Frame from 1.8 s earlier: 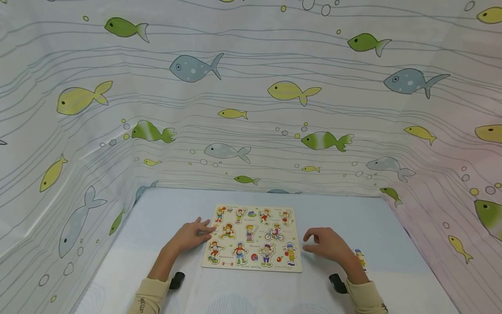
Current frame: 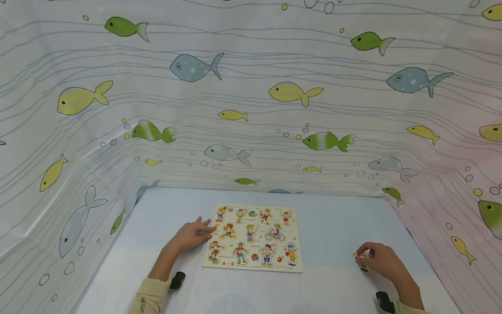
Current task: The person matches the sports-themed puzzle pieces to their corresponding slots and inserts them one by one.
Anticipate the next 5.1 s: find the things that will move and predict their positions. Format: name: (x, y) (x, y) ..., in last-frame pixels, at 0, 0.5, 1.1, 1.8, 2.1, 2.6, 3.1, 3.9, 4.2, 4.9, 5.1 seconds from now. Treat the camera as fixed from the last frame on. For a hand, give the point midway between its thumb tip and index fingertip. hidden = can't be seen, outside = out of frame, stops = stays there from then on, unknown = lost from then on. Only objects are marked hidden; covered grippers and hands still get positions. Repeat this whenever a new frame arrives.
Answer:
boxer boy puzzle piece: (362, 260) (361, 260) (362, 260) (357, 258) (350, 254) (342, 250) (333, 248) (315, 245) (309, 245) (298, 247) (296, 248)
right hand: (354, 259) (356, 260) (358, 261) (354, 258) (348, 254) (339, 250) (329, 248) (310, 246) (304, 245) (292, 248) (290, 249)

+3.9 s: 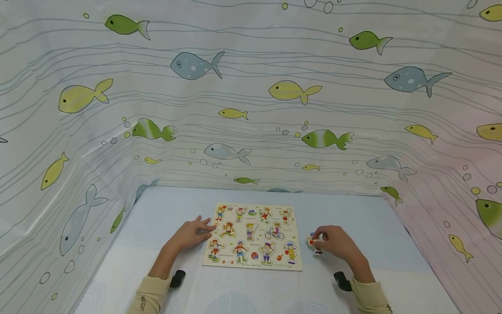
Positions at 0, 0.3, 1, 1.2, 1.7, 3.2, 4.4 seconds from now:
boxer boy puzzle piece: (315, 243) (309, 243) (297, 246) (295, 247) (292, 251) stops
right hand: (310, 244) (303, 243) (291, 246) (289, 247) (284, 252) (285, 253) (310, 240)

